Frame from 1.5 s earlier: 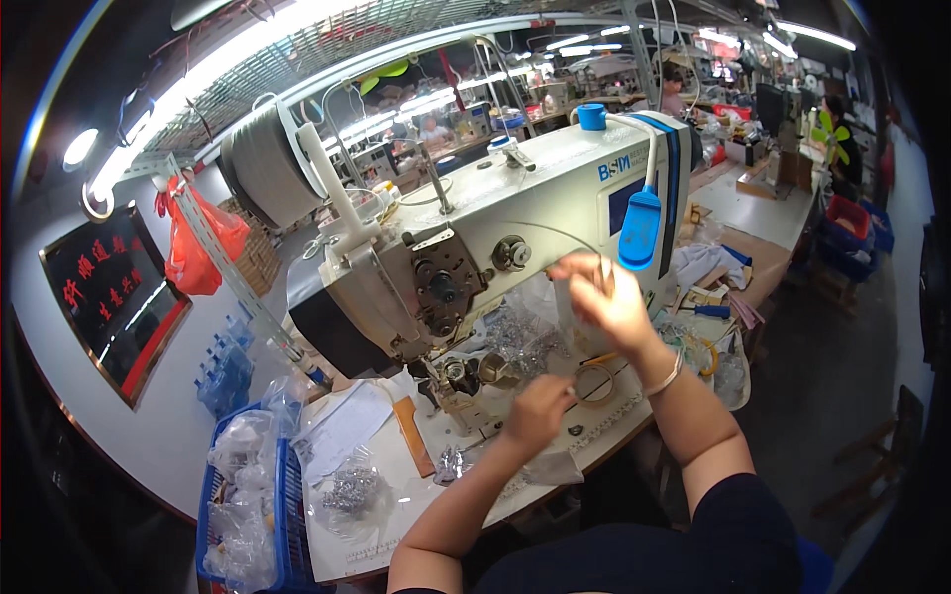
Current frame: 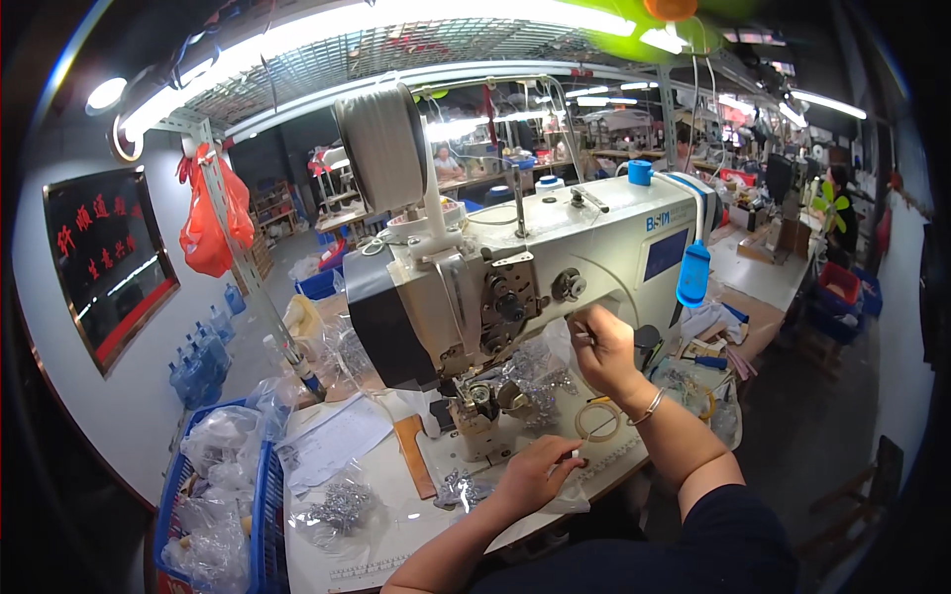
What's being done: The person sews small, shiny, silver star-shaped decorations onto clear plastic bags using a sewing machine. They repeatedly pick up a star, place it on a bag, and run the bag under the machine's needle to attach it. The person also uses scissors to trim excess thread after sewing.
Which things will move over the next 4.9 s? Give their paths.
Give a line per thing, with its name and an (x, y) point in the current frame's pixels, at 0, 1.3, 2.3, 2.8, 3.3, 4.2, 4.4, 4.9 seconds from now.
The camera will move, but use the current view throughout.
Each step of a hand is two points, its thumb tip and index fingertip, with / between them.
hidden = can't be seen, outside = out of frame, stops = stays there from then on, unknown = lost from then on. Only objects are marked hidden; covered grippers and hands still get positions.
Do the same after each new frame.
small metal bobbin: (575, 453) (571, 438) (542, 456) (512, 473) (456, 464) (472, 399) (475, 384) (473, 388)
thread snips: (585, 331) (583, 442) (567, 444) (538, 440) (536, 428) (532, 403) (500, 394) (498, 380)
left hand: (580, 458)/(581, 439) (568, 455)/(568, 427) (541, 470)/(540, 449) (507, 476)/(505, 457) (449, 466)/(449, 446) (464, 437)/(460, 422) (450, 417)/(448, 408) (452, 454)/(451, 447)
right hand: (585, 306)/(586, 308) (577, 449)/(574, 442) (544, 466)/(553, 453) (516, 457)/(521, 456) (530, 445)/(530, 430) (512, 413)/(505, 399) (496, 394)/(484, 383) (513, 396)/(484, 393)

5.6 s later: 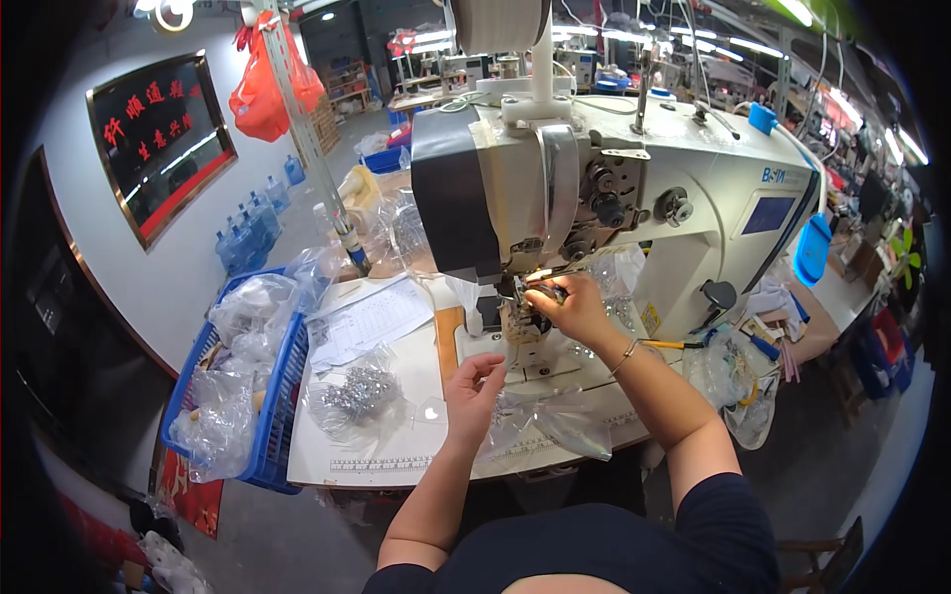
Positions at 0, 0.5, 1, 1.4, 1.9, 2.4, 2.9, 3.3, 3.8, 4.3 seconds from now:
thread snips: (548, 291) (563, 318) hidden hidden hidden (742, 344) (595, 362) (594, 366) (604, 333) (613, 343)
hinged metal bobbin cover: (571, 312) (571, 312) (571, 312) (571, 312) (571, 312) (571, 312) (571, 312) (571, 312) (567, 297) (543, 300)
left hand: (501, 370)/(500, 360) (522, 325)/(534, 306) (514, 319)/(513, 315) (503, 319)/(502, 316) (467, 278)/(466, 264) (496, 303)/(500, 286) (498, 302)/(499, 292) (504, 303)/(503, 296) (489, 315)/(485, 311) (511, 300)/(510, 295)
right hand: (531, 296)/(536, 285) (548, 327)/(550, 314) (837, 176)/(830, 182) (824, 203)/(816, 206) (804, 252)/(794, 253) (740, 323)/(733, 324) (584, 340)/(571, 344) (582, 348)/(570, 350) (574, 331)/(575, 309) (591, 339)/(581, 335)

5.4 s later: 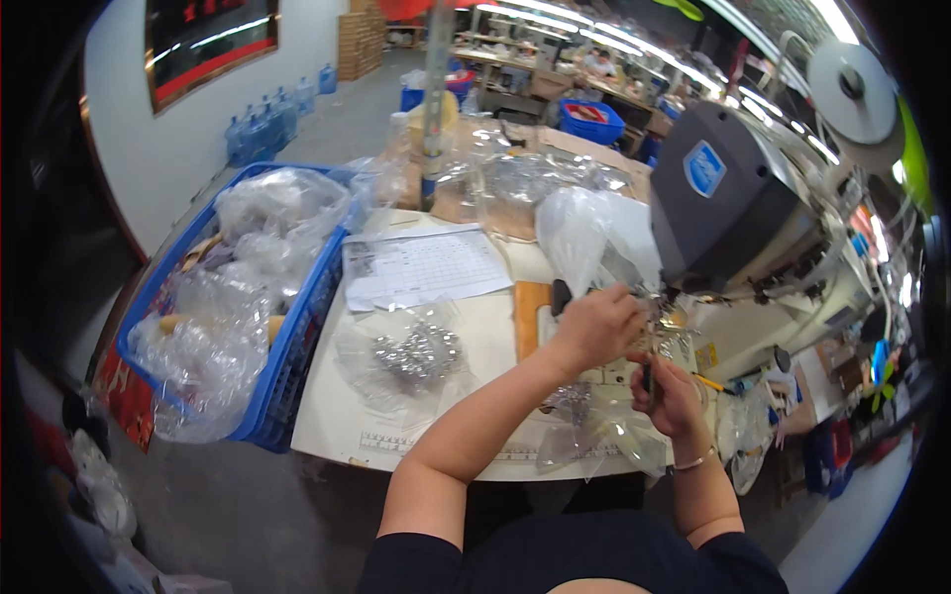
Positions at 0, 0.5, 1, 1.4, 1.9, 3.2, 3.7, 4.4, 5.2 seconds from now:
thread snips: (648, 371) (643, 358) (639, 376) (650, 388) (683, 408) stops
clear plastic piece with silver decoration: (568, 401) (568, 401) (568, 401) (568, 401) (568, 401) (556, 412) (581, 420) (587, 417) (624, 453)
left hand: (638, 316)/(632, 314) (624, 319)/(624, 316) (621, 309)/(628, 293) (621, 312)/(620, 308) (499, 389)/(498, 379) (570, 413)/(562, 400) (584, 448)/(572, 401) (596, 429)/(589, 407) (614, 477)/(621, 482)
right hand: (657, 355)/(632, 355) (652, 342)/(627, 342) (645, 361)/(624, 363) (655, 380)/(632, 380) (674, 411)/(683, 396) (599, 441)/(580, 430) (610, 427)/(610, 413) (623, 419)/(614, 414) (675, 462)/(645, 446)

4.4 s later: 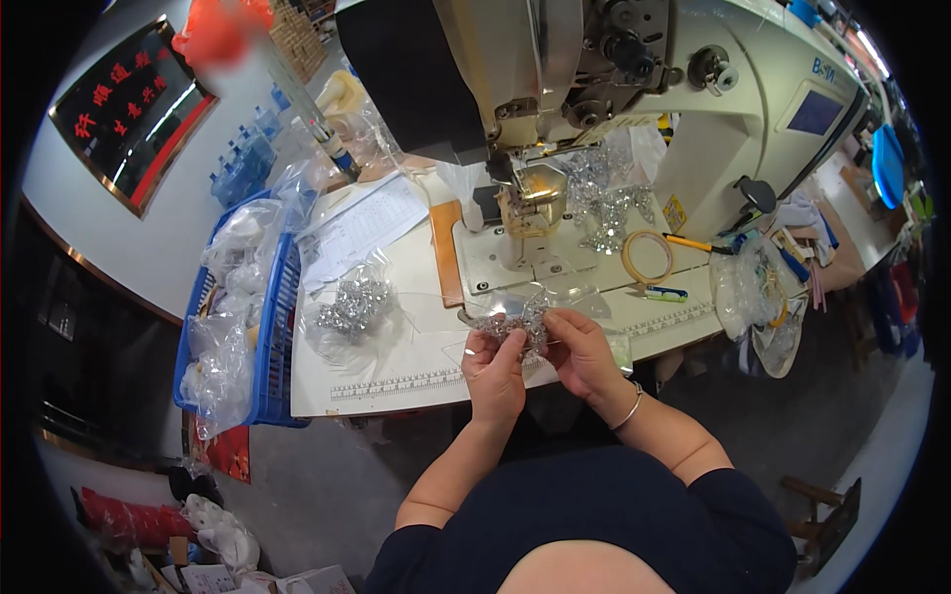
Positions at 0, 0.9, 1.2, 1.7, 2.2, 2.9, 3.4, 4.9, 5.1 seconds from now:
thread snips: (658, 293) (658, 293) (658, 293) (658, 293) hidden hidden hidden (653, 298) (555, 329)
clear plastic piece with silver decoration: (516, 324) (536, 360) (526, 348) (522, 281) (521, 210) (533, 202) (534, 203) (514, 310) (511, 324)
left hand: (516, 336)/(501, 314) (515, 391)/(524, 396) (542, 347)/(504, 284) (532, 301)/(509, 259) (505, 206)/(504, 199) (503, 198)/(503, 192) (503, 202)/(502, 185) (516, 332)/(511, 302) (514, 345)/(509, 314)
right hand: (550, 318)/(541, 315) (585, 367)/(552, 349) (557, 349)/(550, 339) (544, 286)/(547, 280) (541, 202)/(548, 206) (540, 183)/(540, 175) (541, 178)/(542, 170) (652, 301)/(645, 273) (564, 342)/(565, 312)

